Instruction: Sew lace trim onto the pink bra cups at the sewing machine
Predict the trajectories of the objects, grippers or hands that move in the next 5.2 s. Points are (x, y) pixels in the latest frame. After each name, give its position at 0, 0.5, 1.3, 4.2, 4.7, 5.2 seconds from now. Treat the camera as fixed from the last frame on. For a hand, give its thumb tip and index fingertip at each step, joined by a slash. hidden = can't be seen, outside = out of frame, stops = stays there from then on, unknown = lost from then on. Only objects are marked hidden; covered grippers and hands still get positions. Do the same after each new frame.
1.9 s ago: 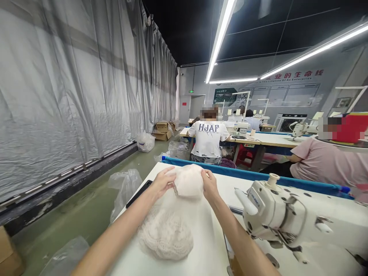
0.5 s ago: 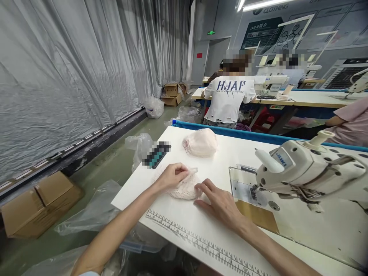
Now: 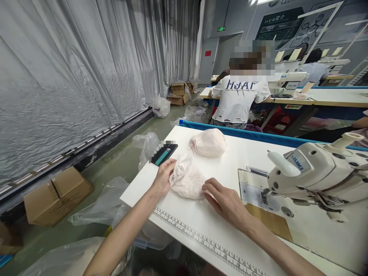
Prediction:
white lace piece: (182, 170) (189, 180) (257, 236) (252, 216) stops
left hand: (180, 161)/(177, 164) (186, 171)/(185, 176) (260, 243)/(260, 250) (329, 217)/(345, 217) (358, 226)/outside outside
right hand: (206, 192)/(203, 191) (205, 187)/(201, 190) outside/(345, 275) unknown

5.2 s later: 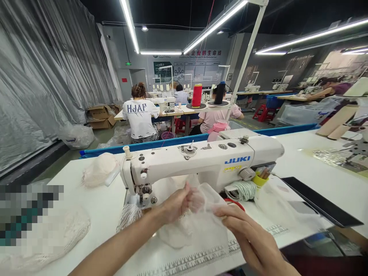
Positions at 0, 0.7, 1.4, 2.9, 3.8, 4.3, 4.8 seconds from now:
white lace piece: (129, 217) (129, 217) (129, 217) (132, 224) stops
sheer mesh piece: (206, 215) (159, 269) outside (125, 235) (126, 239) stops
sheer mesh piece: hidden hidden hidden hidden hidden (196, 197) outside
left hand: (195, 189)/(200, 193) (149, 257)/(156, 260) (108, 256)/(126, 241) (125, 214)/(123, 218) (167, 216)/(174, 217) (185, 185)/(191, 178) (232, 233)/(225, 236)
right hand: (232, 228)/(221, 226) (161, 249)/(171, 263) (122, 263)/outside (217, 211)/(221, 208) (181, 177)/(183, 172) (217, 208)/(207, 206) outside

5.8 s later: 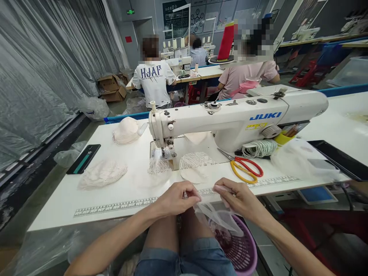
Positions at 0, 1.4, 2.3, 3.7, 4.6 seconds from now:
white lace piece: (159, 170) (161, 172) (164, 174) stops
white lace piece: (196, 167) (206, 154) stops
sheer mesh piece: (216, 215) (210, 154) stops
left hand: (198, 199)/(200, 202) (154, 180)/(159, 173) (155, 163)/(157, 165) (160, 160)/(161, 162) (161, 161)/(161, 162)
right hand: (213, 186)/(215, 194) (212, 149)/(212, 150) (166, 159)/(168, 160) (173, 164)/(166, 164) (166, 165)/(163, 163)

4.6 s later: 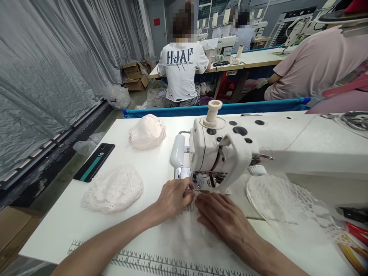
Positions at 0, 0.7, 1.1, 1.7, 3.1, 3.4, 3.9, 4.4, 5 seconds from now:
white lace piece: (191, 211) (195, 209) (192, 197) (197, 195) (196, 195) (196, 196) (195, 197) (196, 195) (195, 186)
sheer mesh piece: (187, 229) (191, 230) (192, 212) (199, 217) (199, 214) (197, 215) (197, 216) (198, 211) (196, 192)
left hand: (191, 192)/(191, 193) (187, 195)/(193, 199) (185, 180)/(189, 189) (208, 242)/(196, 225) (192, 214)/(196, 222) (192, 217)/(194, 226) (188, 216)/(193, 226) (194, 219)/(197, 226) (192, 188)/(195, 188)
right hand: (204, 210)/(197, 203) (205, 210)/(200, 204) (207, 195)/(199, 185) (210, 244)/(206, 221) (211, 229)/(210, 236) (210, 231)/(205, 235) (210, 231)/(207, 238) (205, 245)/(203, 229) (201, 197)/(198, 181)

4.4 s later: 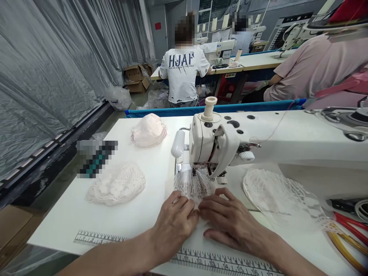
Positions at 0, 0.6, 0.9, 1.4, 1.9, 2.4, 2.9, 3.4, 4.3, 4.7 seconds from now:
white lace piece: (195, 188) (194, 180) (193, 178) (192, 175) (192, 174) (188, 170) (182, 207) outside outside outside
sheer mesh piece: (197, 202) (195, 186) (194, 184) (193, 181) (194, 180) (190, 176) (175, 230) outside outside outside
left hand: (193, 210)/(196, 216) (191, 182)/(195, 182) (192, 179)/(195, 178) (192, 185)/(193, 186) (190, 183)/(193, 185) (190, 184)/(185, 180) (185, 194)/(185, 183) outside/(180, 240) outside outside
right hand: (203, 231)/(202, 218) (200, 189)/(197, 175) (201, 186)/(198, 173) (202, 198)/(198, 187) (202, 194)/(199, 185) (203, 190)/(200, 184) (190, 207)/(193, 194) outside/(196, 263) outside outside

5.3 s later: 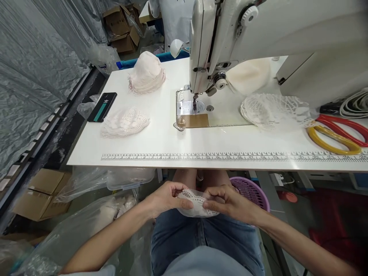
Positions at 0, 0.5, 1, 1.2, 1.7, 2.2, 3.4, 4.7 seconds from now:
white lace piece: (196, 202) (201, 210) (209, 221) (211, 221) (200, 209) (188, 153) (187, 117) (189, 103)
sheer mesh piece: (197, 210) (201, 217) (217, 230) (218, 232) (202, 219) (190, 164) (183, 126) (187, 108)
left hand: (197, 204)/(193, 200) (202, 210)/(199, 210) (205, 212)/(199, 211) (212, 210)/(208, 210) (208, 200)/(203, 200) (194, 134)/(186, 138) (187, 102)/(194, 107) (193, 116)/(193, 122)
right hand: (203, 206)/(208, 211) (212, 218)/(210, 219) (232, 224)/(222, 224) (214, 201)/(203, 187) (209, 198)/(213, 201) (217, 152)/(203, 154) (208, 109)/(198, 111) (205, 112)/(199, 116)

